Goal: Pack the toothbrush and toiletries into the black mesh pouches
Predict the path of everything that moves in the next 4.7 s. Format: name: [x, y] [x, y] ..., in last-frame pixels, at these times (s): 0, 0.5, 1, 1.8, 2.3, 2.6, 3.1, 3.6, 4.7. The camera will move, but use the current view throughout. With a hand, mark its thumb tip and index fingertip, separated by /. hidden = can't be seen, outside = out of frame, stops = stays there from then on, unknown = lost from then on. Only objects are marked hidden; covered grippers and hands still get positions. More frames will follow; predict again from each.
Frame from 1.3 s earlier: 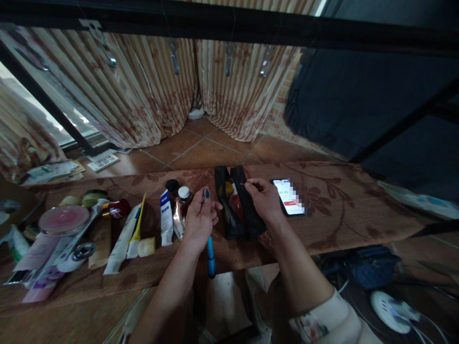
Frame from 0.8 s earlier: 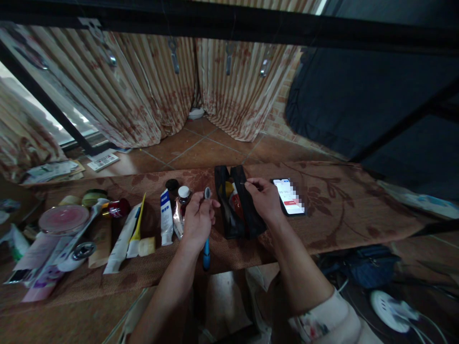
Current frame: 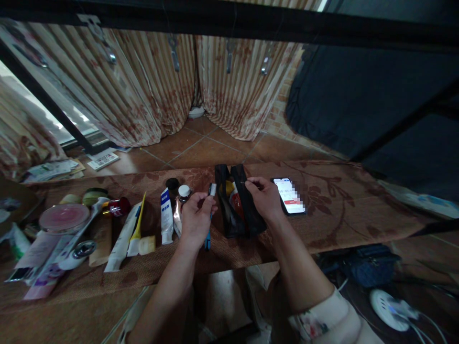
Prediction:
blue and black toothbrush: [210, 218] [209, 213] [209, 196] [213, 201] [214, 203] [210, 198] [210, 203] [215, 188] [241, 191]
left hand: [214, 196]/[213, 198] [215, 197]/[211, 199] [217, 197]/[214, 201] [217, 204]/[215, 205] [211, 214]/[215, 215] [213, 208]/[213, 211] [213, 195]/[215, 206] [221, 187]/[218, 182] [219, 185]/[212, 183]

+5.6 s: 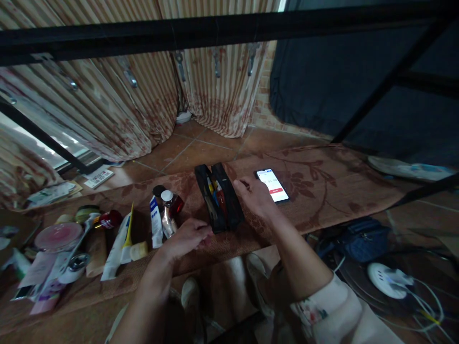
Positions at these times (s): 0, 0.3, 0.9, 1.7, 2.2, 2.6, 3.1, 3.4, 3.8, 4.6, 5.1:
left hand: [215, 229]/[214, 238] [234, 238]/[235, 236] [230, 231]/[236, 244] [227, 217]/[233, 234] [218, 229]/[223, 226] [222, 225]/[230, 205] [226, 221]/[228, 218] [225, 221]/[229, 221] [226, 218]/[230, 218] [224, 210]/[227, 212] [224, 209]/[226, 213]
right hand: [235, 181]/[234, 186] [234, 183]/[233, 185] [226, 184]/[227, 185] [225, 185]/[226, 185] [226, 185]/[226, 184] [226, 185]/[226, 185] [226, 184]/[227, 184] [227, 185]/[227, 184] stops

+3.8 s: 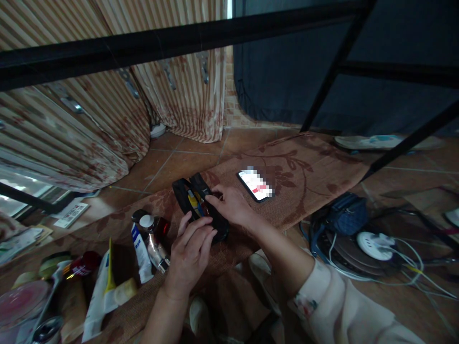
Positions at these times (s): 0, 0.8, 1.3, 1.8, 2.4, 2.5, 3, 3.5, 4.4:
left hand: [212, 233]/[216, 233] [209, 225]/[212, 227] [209, 224]/[211, 227] [208, 222]/[211, 225] [211, 236]/[210, 223] [212, 236]/[210, 226] [213, 235]/[215, 232] [214, 234]/[215, 232] [210, 229]/[209, 229]
right hand: [207, 197]/[207, 195] [207, 198]/[207, 197] [206, 199]/[207, 198] [206, 199]/[207, 199] [207, 199]/[208, 198] [207, 199]/[207, 197] [206, 199]/[207, 198] [205, 196]/[206, 198] [206, 234]/[205, 228]

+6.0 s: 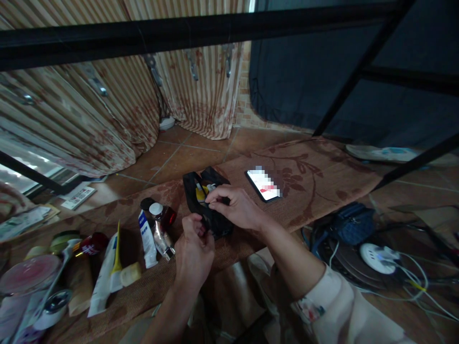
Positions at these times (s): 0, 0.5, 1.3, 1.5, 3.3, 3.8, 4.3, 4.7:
black mesh pouch: [208, 203] [207, 202] [208, 202] [208, 201] [217, 193] [233, 177] [237, 172] [237, 172]
left hand: [207, 233]/[201, 220] [215, 229]/[209, 235] [218, 232]/[216, 236] [218, 232]/[217, 244] [202, 198]/[216, 199] [237, 202]/[226, 180] [237, 200]/[231, 178] [231, 206]/[224, 195]
right hand: [212, 205]/[207, 205] [214, 208]/[204, 208] [211, 213]/[203, 214] [211, 210]/[202, 210] unknown

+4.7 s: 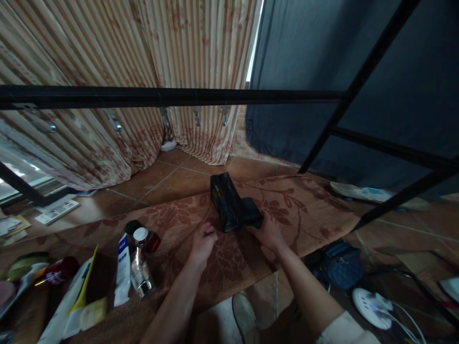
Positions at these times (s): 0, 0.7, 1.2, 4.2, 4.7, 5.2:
black smartphone: [252, 212] [268, 212] [276, 218] hidden hidden [281, 229]
left hand: [218, 237]/[213, 224] [209, 241]/[204, 230] [221, 244]/[210, 224] unknown
right hand: [249, 226]/[261, 210] [270, 227]/[284, 212] [279, 233]/[293, 217] unknown

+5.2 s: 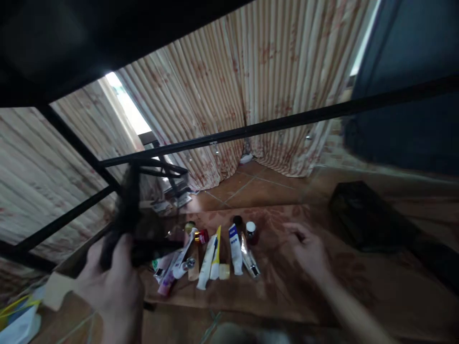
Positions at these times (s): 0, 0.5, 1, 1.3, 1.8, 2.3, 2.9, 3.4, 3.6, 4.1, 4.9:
black mesh pouch: [185, 222] [309, 217] [299, 229] [294, 238] [298, 239] [297, 241] stops
right hand: [290, 233]/[284, 228] [312, 219]/[305, 222] [301, 234]/[299, 218] [304, 236]/[299, 220] [329, 235]/[322, 213] [318, 233]/[306, 225] [311, 234]/[302, 225] [310, 231]/[302, 226] [306, 231]/[300, 225] [304, 234]/[298, 227] [302, 233]/[299, 227]

